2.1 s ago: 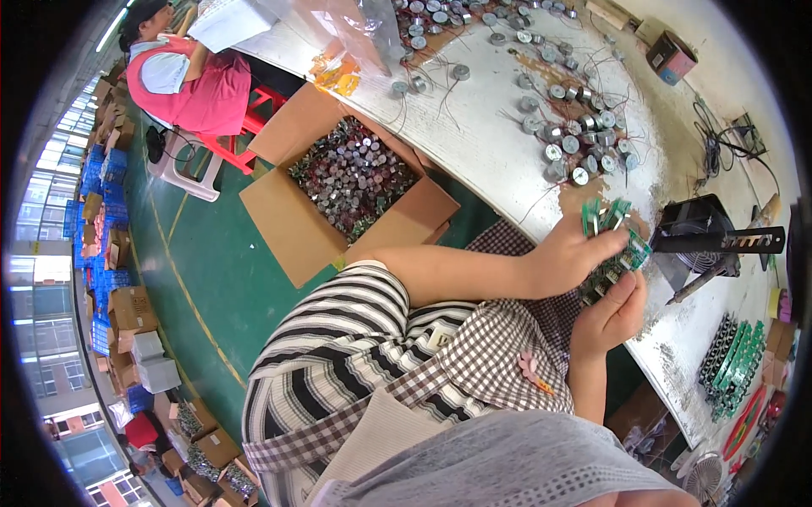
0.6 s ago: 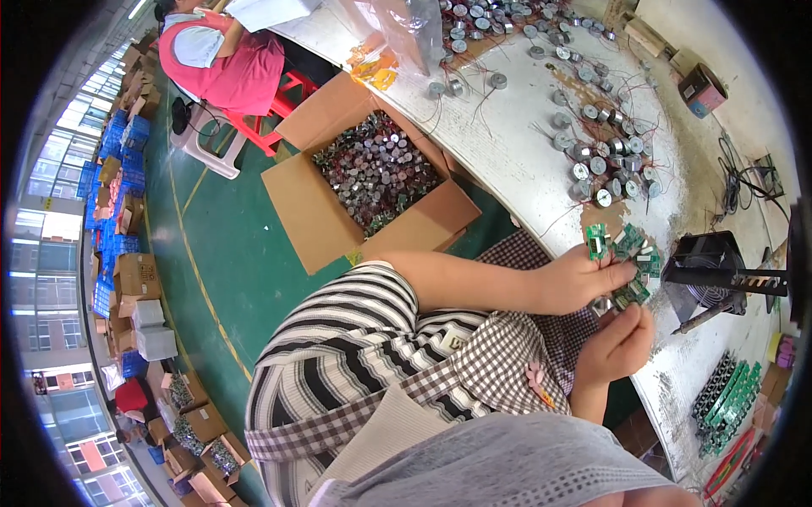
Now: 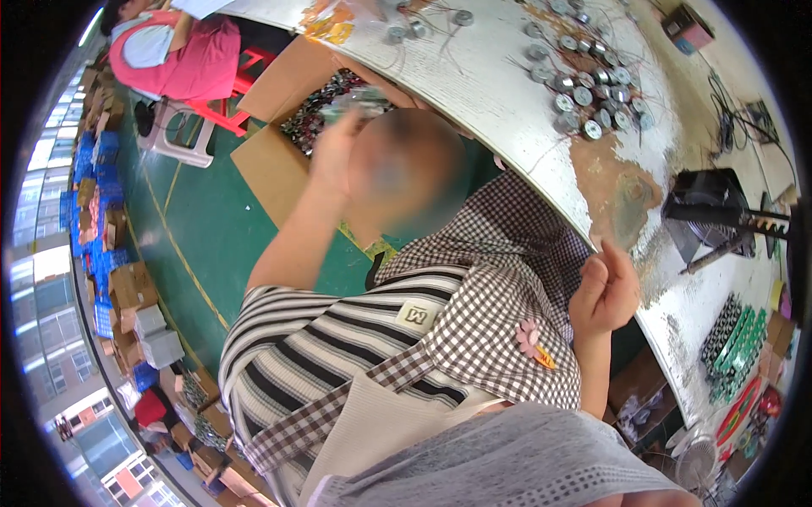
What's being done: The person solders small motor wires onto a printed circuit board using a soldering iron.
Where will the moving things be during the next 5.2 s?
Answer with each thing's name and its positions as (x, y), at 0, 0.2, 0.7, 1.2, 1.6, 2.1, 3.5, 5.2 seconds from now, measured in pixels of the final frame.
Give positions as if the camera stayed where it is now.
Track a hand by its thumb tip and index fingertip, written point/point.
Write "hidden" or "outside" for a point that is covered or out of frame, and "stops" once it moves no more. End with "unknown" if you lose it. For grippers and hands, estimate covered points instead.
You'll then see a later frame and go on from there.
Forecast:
bunch of small green circuit boards with motors: (359, 104) (315, 90) hidden hidden hidden hidden hidden hidden
long green circuit board strip: hidden hidden hidden hidden (663, 288) (642, 273) (672, 281) (697, 277)
thin silver solder wire: hidden hidden hidden (717, 369) hidden hidden hidden (668, 292)
left hand: (358, 101)/(374, 113) (299, 90)/(308, 90) (565, 192)/(579, 147) (617, 318)/(634, 315) (651, 301)/(642, 299) (627, 279)/(625, 268) (643, 243)/(644, 247) (657, 269)/(654, 268)
right hand: (595, 256)/(605, 240) (588, 257)/(603, 248) (713, 357)/(719, 363) (721, 367)/(722, 369) (635, 328)/(650, 330) (625, 302)/(630, 297) (662, 306)/(656, 303) (665, 300)/(666, 311)

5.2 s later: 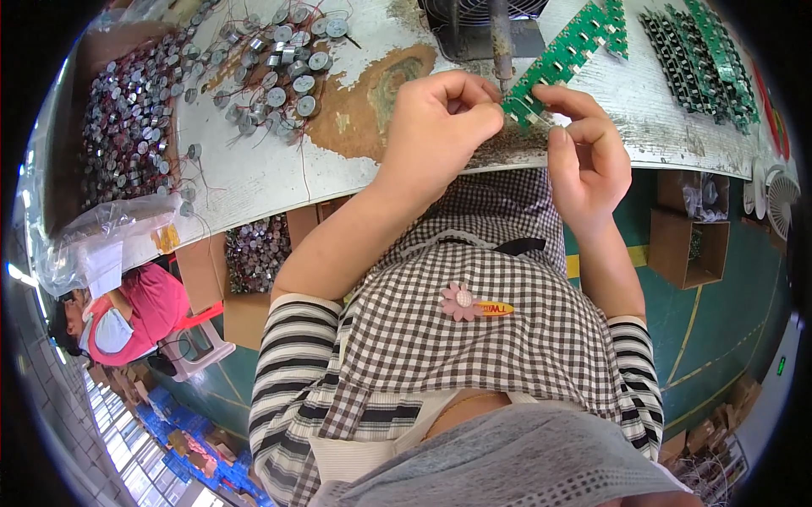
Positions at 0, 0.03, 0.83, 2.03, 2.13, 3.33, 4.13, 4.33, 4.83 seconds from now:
long green circuit board strip: (556, 63) (557, 63) (556, 70) (557, 66) (556, 72) (551, 87) (547, 75) (548, 74) (550, 84)
thin silver solder wire: (543, 118) (544, 116) (529, 127) (535, 114) (535, 117) hidden (525, 118) (524, 116) (524, 126)
left hand: (499, 115)/(496, 118) (501, 112)/(498, 115) (491, 106)/(485, 105) (495, 104)/(486, 105) (498, 109)/(490, 111) (365, 54)/(372, 42) (492, 110)/(484, 110) (493, 108)/(487, 106) (492, 112)/(486, 113)

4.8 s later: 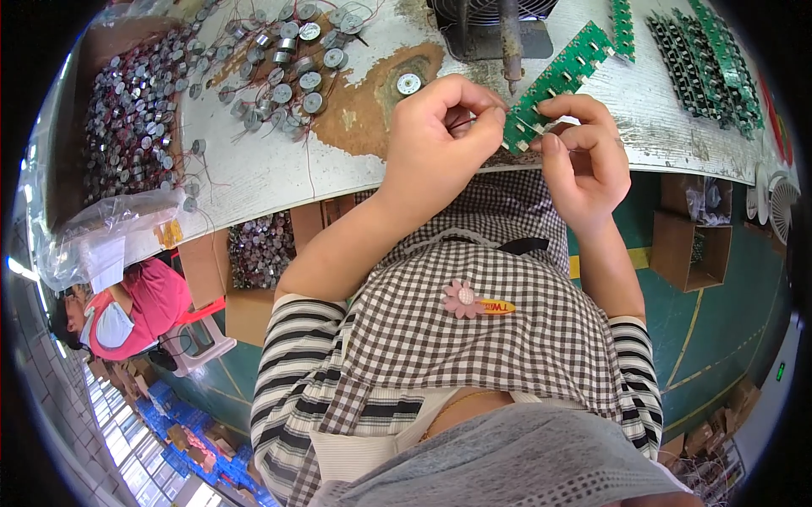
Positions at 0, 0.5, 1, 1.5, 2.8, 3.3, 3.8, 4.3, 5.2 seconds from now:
long green circuit board strip: (557, 85) (554, 74) (554, 99) (540, 103) (536, 105) (528, 99) (533, 94) stops
thin silver solder wire: (530, 127) (532, 111) (557, 114) (545, 109) (539, 111) (519, 115) (523, 118) stops
left hand: (498, 113)/(492, 113) (497, 96)/(488, 98) (502, 116)/(490, 113) (345, 8)/(340, 10) (374, 77)/(369, 74) (466, 120)/(466, 115) (499, 116)/(492, 114) (501, 108)/(496, 108) (499, 110)/(495, 106)
right hand: (543, 136)/(560, 140) (539, 119)/(555, 123) (562, 123)/(569, 126) (559, 116)/(559, 121) (553, 117)/(561, 123) (531, 125)/(541, 128) (538, 127)/(552, 130) stops

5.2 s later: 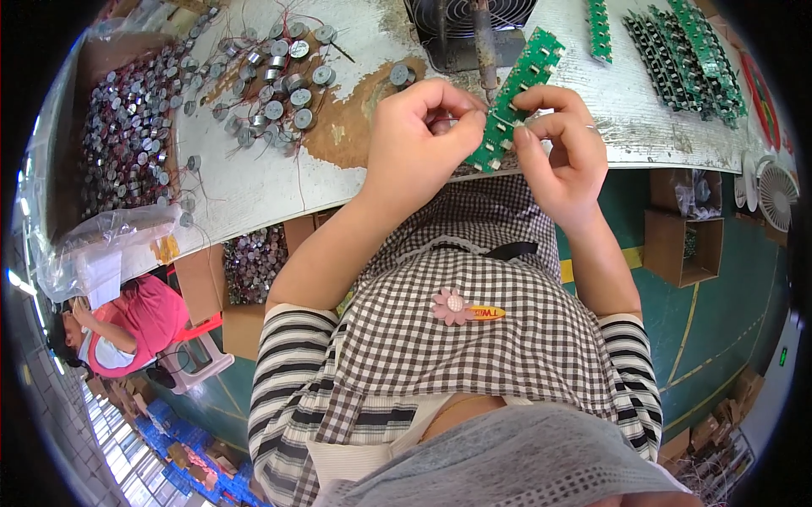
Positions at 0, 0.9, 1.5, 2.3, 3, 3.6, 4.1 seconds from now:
long green circuit board strip: (515, 99) (512, 98) (512, 105) (517, 116) (508, 122) (510, 126) (501, 117)
small round silver motor with wires: (440, 127) hidden hidden hidden (389, 93) stops
left hand: (480, 117)/(477, 114) (482, 117)/(479, 110) (481, 120)/(476, 112) (484, 136)/(475, 127) outside/(284, 6) (233, 20)/(232, 3) (458, 125)/(456, 124)
right hand: (518, 129)/(532, 133) (520, 123)/(532, 126) (520, 130)/(531, 135) (527, 126)/(537, 128) (543, 112)/(543, 121) (540, 116)/(542, 124) (512, 130)/(521, 131)

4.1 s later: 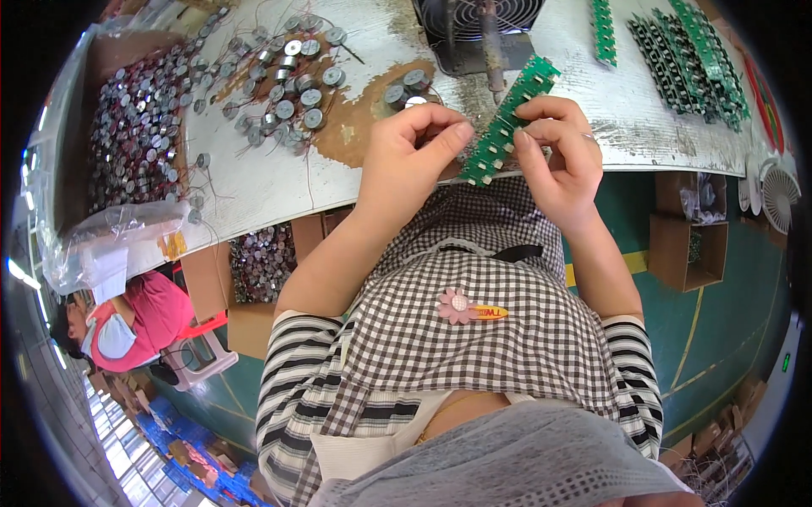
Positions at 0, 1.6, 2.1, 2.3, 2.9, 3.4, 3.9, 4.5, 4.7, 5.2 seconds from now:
long green circuit board strip: (509, 120) (508, 117) (511, 122) (507, 117) (516, 138) (505, 139) (504, 141) (491, 139) (496, 137) (502, 126)
thin silver solder wire: (510, 127) (509, 119) (519, 113) (510, 114) hidden hidden hidden (513, 128) (507, 124) (509, 114)
left hand: (466, 128)/(464, 127) (486, 112)/(478, 112) (495, 116)/(488, 113) (487, 116)/(483, 111) (487, 122)/(477, 112) (297, 33)/(286, 37) (279, 43)/(275, 43) (463, 132)/(463, 135) (479, 125)/(470, 126) (486, 114)/(481, 115)
right hand: (519, 133)/(528, 134) (518, 129)/(529, 128) (528, 121)/(537, 122) (519, 120)/(530, 122) (542, 118)/(549, 123) (541, 113)/(545, 118) (540, 118)/(546, 121) (519, 133)/(529, 134) (516, 134)/(527, 135) (519, 123)/(530, 123)

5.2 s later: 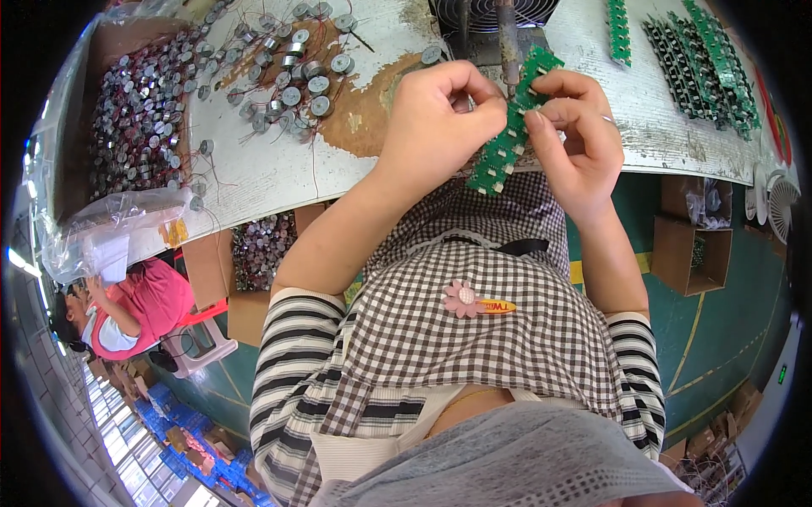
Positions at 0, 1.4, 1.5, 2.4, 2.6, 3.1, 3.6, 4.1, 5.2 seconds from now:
long green circuit board strip: (514, 120) (510, 132) (508, 133) (509, 146) (508, 148) (510, 148) (498, 150) (497, 152) (504, 150)
thin silver solder wire: (521, 109) (518, 117) (517, 118) hidden hidden hidden (534, 115) (523, 126) (519, 114)
left hand: (498, 107)/(493, 108) (499, 109)/(489, 110) (498, 111)/(488, 111) (301, 59)/(296, 52) (298, 48)/(293, 42) (277, 88)/(272, 87) (435, 116)/(439, 115) (490, 124)/(481, 122) (497, 126)/(490, 125)
right hand: (531, 118)/(542, 118) (524, 123)/(535, 123) (524, 125)/(534, 125) (547, 113)/(552, 116) (548, 114)/(552, 117) (551, 110)/(554, 116) (543, 123)/(549, 122) (530, 134)/(537, 134) (528, 123)/(536, 118)

